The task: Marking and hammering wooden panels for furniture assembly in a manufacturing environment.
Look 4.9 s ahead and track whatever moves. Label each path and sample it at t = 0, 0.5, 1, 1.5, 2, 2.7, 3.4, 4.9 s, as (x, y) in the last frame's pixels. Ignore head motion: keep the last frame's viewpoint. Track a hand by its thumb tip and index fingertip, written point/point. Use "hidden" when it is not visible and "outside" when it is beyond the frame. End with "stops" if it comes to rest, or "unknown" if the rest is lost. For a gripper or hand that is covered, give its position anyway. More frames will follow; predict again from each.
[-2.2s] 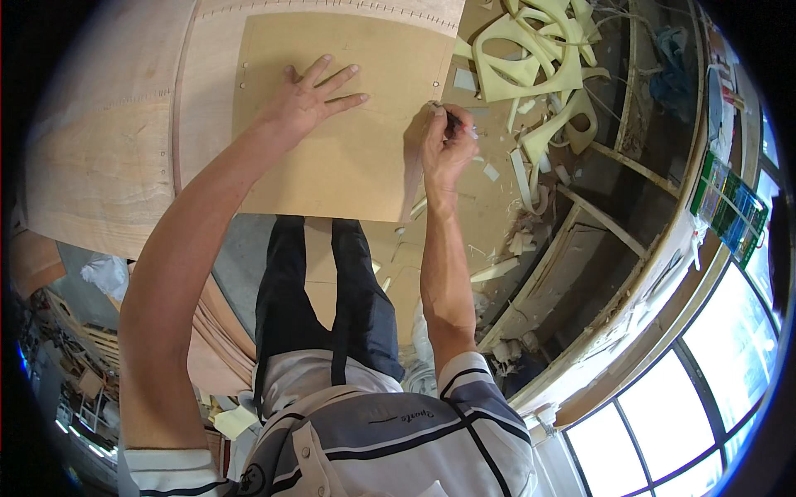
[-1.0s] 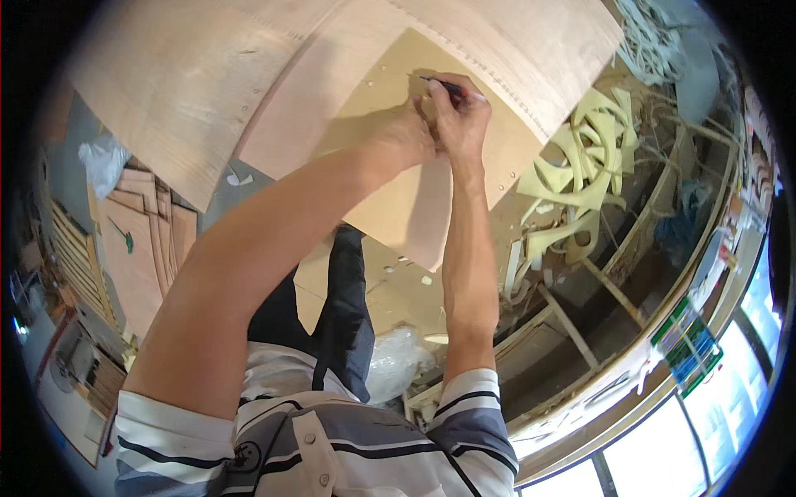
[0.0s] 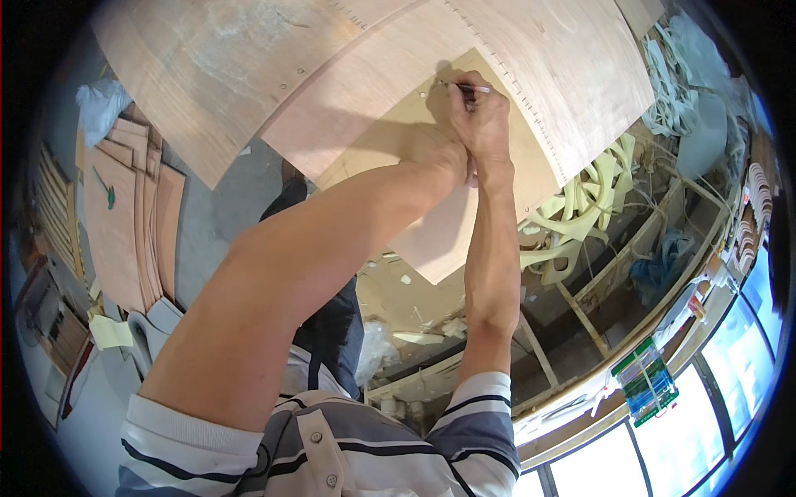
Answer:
tan template board: (440, 158) (440, 158) (440, 158) (440, 158) (440, 158) (440, 158) (452, 163) (376, 286)
black marking pen: (466, 87) (464, 90) (474, 107) (457, 100) (445, 97) (486, 110) (459, 274) hidden
left hand: (453, 171)/(462, 158) (443, 173)/(454, 160) (413, 171)/(472, 166) (406, 164)/(457, 165) (402, 155)/(443, 161) (415, 173)/(488, 181) (369, 188)/(349, 151) (297, 319)/(291, 292)
right hand: (455, 88)/(455, 79) (454, 88)/(452, 81) (454, 105)/(452, 99) (438, 98)/(438, 92) (425, 97)/(428, 89) (456, 107)/(456, 99) (447, 261)/(452, 268) (452, 351)/(447, 357)

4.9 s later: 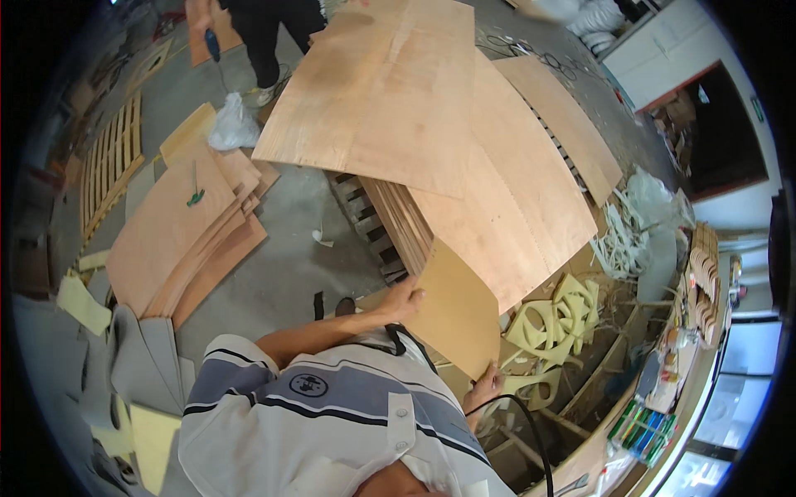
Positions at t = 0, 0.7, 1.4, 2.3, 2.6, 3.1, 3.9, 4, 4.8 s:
tan template board: (454, 308) (383, 293) (273, 325) (220, 261) (223, 252) (212, 242) stops
left hand: (424, 292)/(420, 281) (337, 314)/(331, 309) (244, 342)/(243, 340) (194, 302)/(197, 303) (192, 282)/(197, 282) (187, 267)/(193, 263) stops
right hand: (495, 365)/(489, 375) (459, 282)/(463, 293) (330, 283)/(340, 288) (268, 239)/(279, 241) (273, 233)/(283, 237) (264, 244)/(273, 250) (271, 251)/(280, 258) stops

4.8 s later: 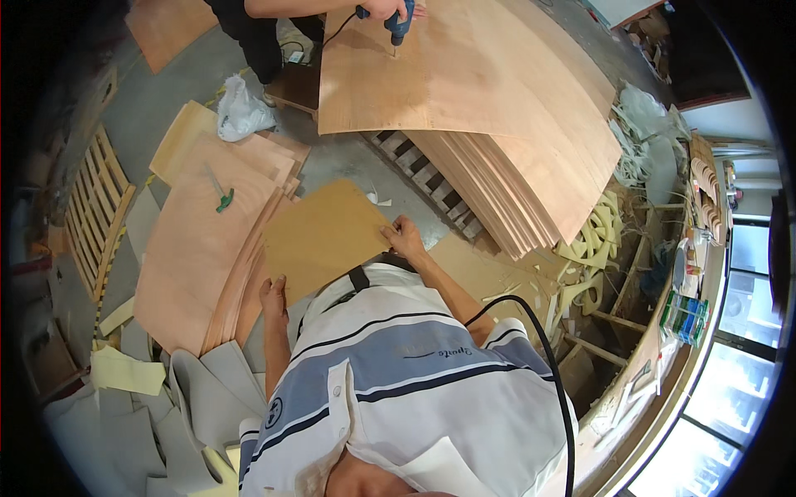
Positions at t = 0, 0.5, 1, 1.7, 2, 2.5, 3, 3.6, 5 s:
tan template board: (326, 235) (328, 238) (327, 237) (319, 240) (292, 255) (243, 286) (265, 263) (276, 258) (263, 263)
left hand: (281, 275)/(282, 272) (284, 276)/(285, 274) (284, 275)/(285, 273) (282, 275)/(282, 271) (266, 292)/(263, 290) (226, 332)/(228, 329) (240, 307)/(244, 306) (243, 296)/(242, 287) (232, 304)/(234, 300)
right hand: (381, 227)/(393, 231) (383, 224)/(394, 228) (382, 222)/(393, 226) (378, 219)/(388, 223) (351, 221)/(362, 222) (283, 249)/(298, 243) (308, 231)/(322, 228) (323, 236)/(336, 237) (306, 233)/(319, 229)

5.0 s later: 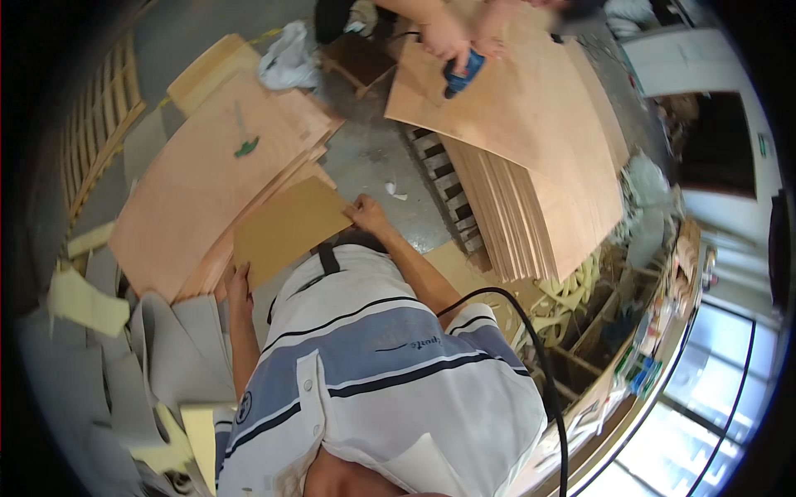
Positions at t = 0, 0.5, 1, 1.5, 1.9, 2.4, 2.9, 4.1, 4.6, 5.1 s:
tan template board: (290, 229) (290, 236) (294, 224) (302, 219) (261, 227) (266, 228) (259, 235) (260, 239) (256, 246) (255, 245)
left hand: (245, 264)/(245, 259) (248, 273)/(250, 272) (252, 264)/(256, 264) (251, 245)/(254, 251) (251, 249)/(253, 255) (265, 254)/(263, 256) (264, 262)/(262, 263) (263, 262)/(264, 267) stops
right hand: (344, 211)/(355, 211) (339, 210)/(351, 210) (343, 211)/(356, 213) (350, 208)/(354, 215) (398, 246)/(400, 256) (394, 257)/(397, 264) (397, 252)/(399, 262) (391, 252)/(398, 258) stops

